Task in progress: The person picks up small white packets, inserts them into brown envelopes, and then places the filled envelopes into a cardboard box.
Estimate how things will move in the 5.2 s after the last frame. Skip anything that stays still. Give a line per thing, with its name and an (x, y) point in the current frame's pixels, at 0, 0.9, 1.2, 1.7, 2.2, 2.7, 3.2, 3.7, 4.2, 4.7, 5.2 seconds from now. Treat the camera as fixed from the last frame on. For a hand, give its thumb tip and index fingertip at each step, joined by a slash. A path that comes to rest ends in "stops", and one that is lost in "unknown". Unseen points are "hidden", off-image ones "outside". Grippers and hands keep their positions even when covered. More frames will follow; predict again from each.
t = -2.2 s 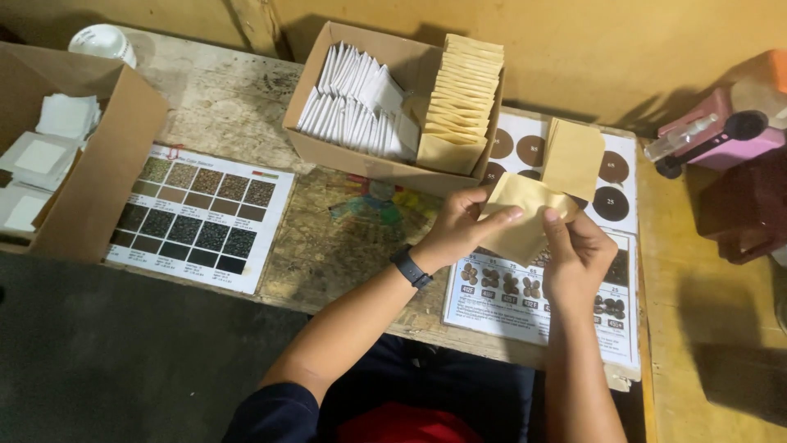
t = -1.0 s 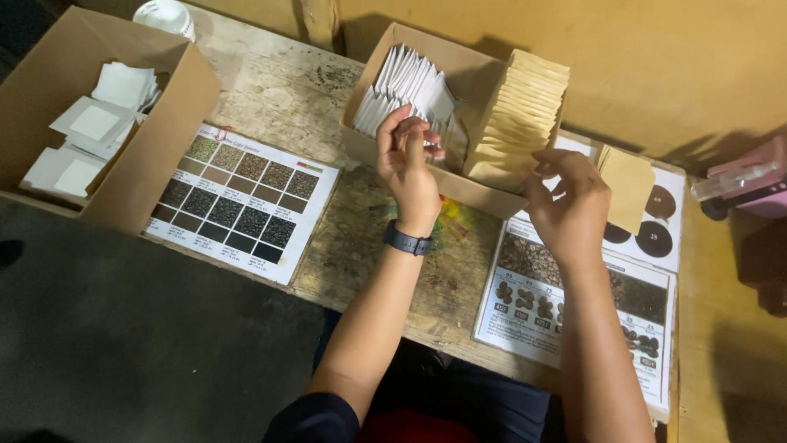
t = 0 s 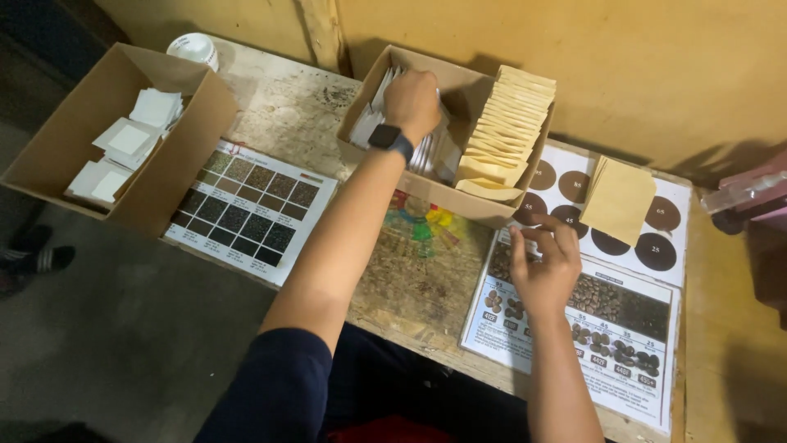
small white packet: hidden hidden hidden (432, 49) (559, 242) (574, 259) (589, 263) (593, 267) (585, 265) (581, 260) (568, 270)
left hand: (421, 102)/(428, 102) (406, 92)/(424, 86) (428, 115)/(426, 105) (422, 61)/(426, 66) (560, 244)/(559, 223) (584, 257)/(578, 246) (574, 256)/(571, 244) (569, 255)/(574, 246) (569, 256)/(573, 249) (565, 250)/(563, 247) (574, 260)/(571, 258)
right hand: (514, 227)/(520, 235) (508, 229)/(512, 236) (510, 229)/(513, 234) (511, 226)/(515, 232) (589, 245)/(581, 244) (586, 268)/(592, 265) (592, 264)/(596, 255) (600, 265)/(609, 258) (580, 263)/(586, 259) (605, 259)/(597, 261) (587, 264)/(580, 264)

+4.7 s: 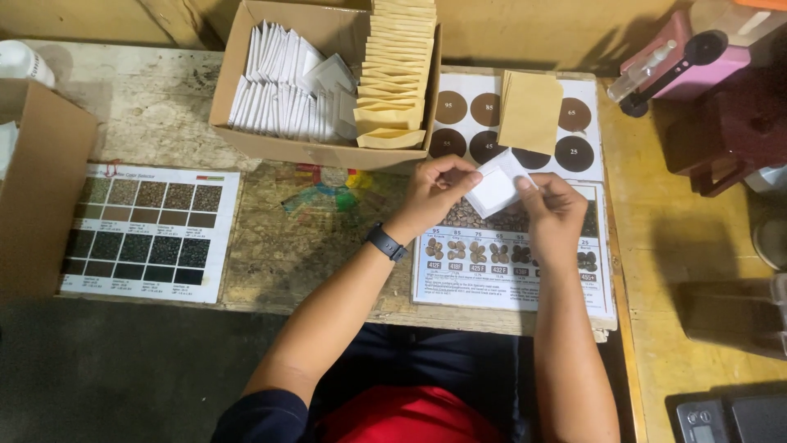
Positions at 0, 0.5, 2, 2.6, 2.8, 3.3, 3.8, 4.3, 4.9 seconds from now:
small white packet: (497, 185) (488, 198) (487, 193) (490, 198) (489, 204) (488, 189) (501, 184) (500, 183) (487, 196)
left hand: (479, 179)/(477, 176) (489, 187)/(487, 185) (477, 175)/(475, 171) (490, 192)/(485, 182) (492, 188)/(488, 180) (483, 176)/(477, 182) (481, 175)/(475, 193) (488, 182)/(482, 199) (497, 187)/(486, 196)
right hand: (519, 177)/(512, 181) (504, 186)/(498, 188) (510, 179)/(505, 185) (500, 182)/(496, 186) (498, 185)/(496, 188) (505, 178)/(508, 187) (526, 172)/(509, 191) (501, 177)/(499, 187) (511, 179)/(499, 189)

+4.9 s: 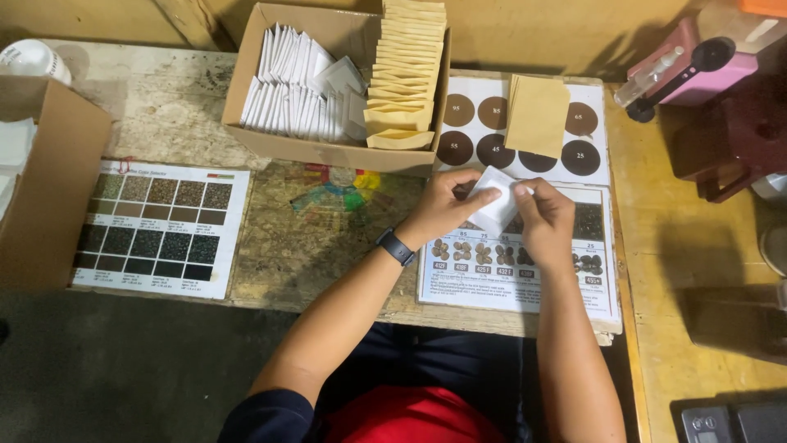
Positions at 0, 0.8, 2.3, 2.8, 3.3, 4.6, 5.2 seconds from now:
small white packet: (494, 201) (497, 209) (514, 199) stops
brown paper envelope: (539, 116) (539, 116) (539, 116) (534, 114) (533, 120) (512, 245) (507, 249)
left hand: (505, 192)/(493, 200) (493, 183)/(491, 187) (487, 200)/(489, 189) (484, 196)/(488, 187) (485, 192)/(489, 181) (487, 264)/(525, 205) (493, 267)/(537, 210)
right hand: (519, 184)/(507, 194) (517, 185)/(505, 198) (539, 153)/(542, 141) (549, 147)/(547, 155) (559, 139)/(560, 138) (542, 247)/(538, 253) (524, 263)/(501, 270)

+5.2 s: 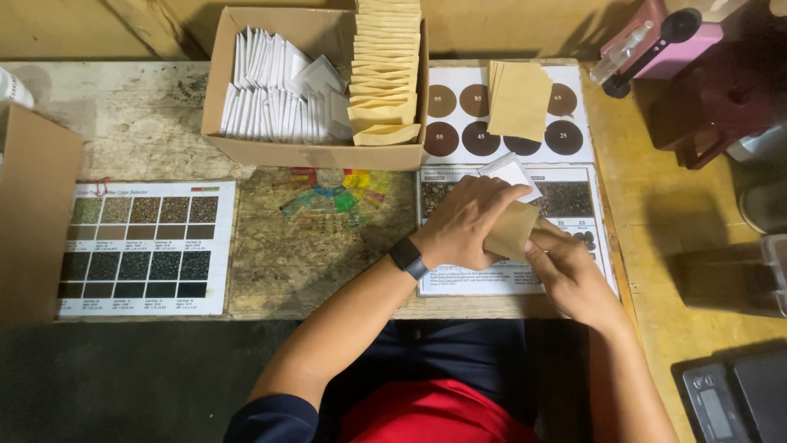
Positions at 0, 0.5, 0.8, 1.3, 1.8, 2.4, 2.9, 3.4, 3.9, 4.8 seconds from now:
small white packet: (512, 177) (512, 177) (512, 177) (512, 177) (519, 181) (565, 193) (550, 212) (550, 220) (544, 222) (541, 229)
brown paper envelope: (510, 230) (508, 227) (505, 223) (498, 200) (485, 182) (489, 195) (492, 201) (494, 203) (496, 206) (499, 208)
left hand: (493, 251)/(533, 189) (489, 244)/(529, 190) (490, 244)/(527, 190) (486, 220)/(508, 166) (473, 202)/(481, 147) (477, 218)/(495, 159) (476, 221)/(507, 166) (478, 223)/(513, 169) (480, 225)/(514, 171) (478, 228)/(513, 177)
right hand: (525, 243)/(503, 253) (528, 245)/(522, 277) (516, 236)/(516, 255) (543, 197)/(536, 210) (509, 208)/(535, 181) (584, 195)/(606, 185) (552, 217)/(559, 191) (543, 205)/(540, 191) (531, 203)/(533, 192) (523, 203)/(533, 186)

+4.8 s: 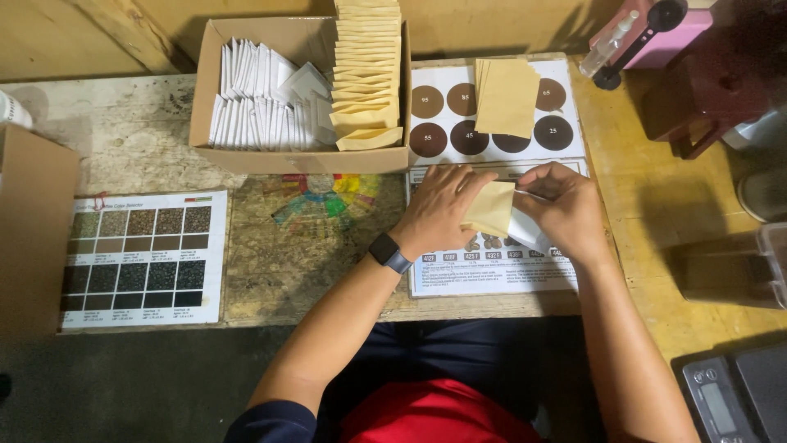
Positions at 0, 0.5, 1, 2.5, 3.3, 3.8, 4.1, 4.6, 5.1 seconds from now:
small white packet: (526, 226) (527, 230) (520, 222) (468, 231) stops
brown paper envelope: (486, 207) (485, 217) (481, 211) (448, 173) stops
left hand: (466, 227)/(498, 175) (469, 242)/(506, 181) (468, 240)/(500, 178) (460, 177)/(482, 151) (448, 164)/(473, 165) (451, 161)/(474, 157) (446, 158)/(473, 148) (439, 162)/(469, 149) (446, 164)/(478, 154)
right hand: (509, 201)/(518, 184) (518, 214)/(532, 180) (514, 206)/(527, 179) (488, 242)/(481, 197) (475, 248)/(457, 223) (477, 249)/(450, 201) (483, 248)/(468, 184) (478, 253)/(449, 213) (484, 237)/(465, 217)

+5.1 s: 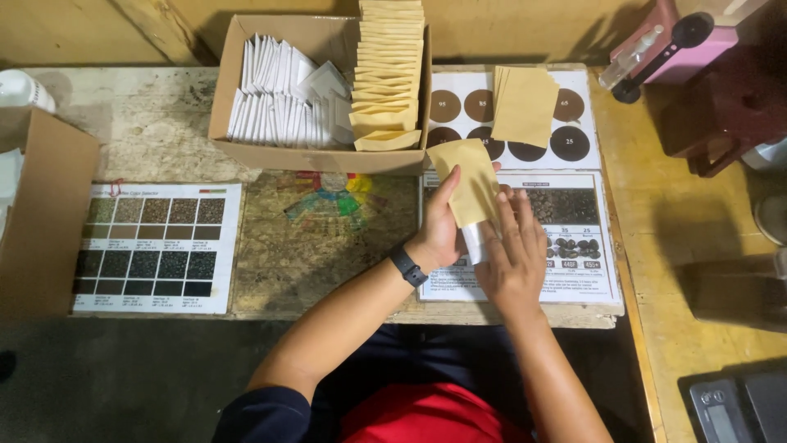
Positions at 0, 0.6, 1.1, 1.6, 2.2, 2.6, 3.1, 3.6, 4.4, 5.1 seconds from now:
small white packet: (477, 239) (542, 226) (497, 239) (487, 240) (478, 245) (477, 244) (481, 243) stops
brown paper envelope: (466, 181) (504, 163) (470, 176) (463, 177) stops
left hand: (464, 168)/(495, 160) (511, 202)/(499, 170) (485, 198)/(506, 154) (474, 186)/(504, 159) (480, 172)/(498, 171) (479, 164)/(503, 163) (469, 164)/(499, 164) (465, 165)/(496, 163) (471, 163)/(497, 163) (462, 168)/(506, 163)
right hand: (498, 243)/(480, 222) (530, 217)/(541, 201) (483, 227)/(484, 213) (487, 235)/(491, 228) (492, 260)/(465, 212) (502, 256)/(486, 203) (498, 248)/(478, 225) (489, 253)/(472, 231) (501, 257)/(492, 226) (490, 250)/(494, 232)

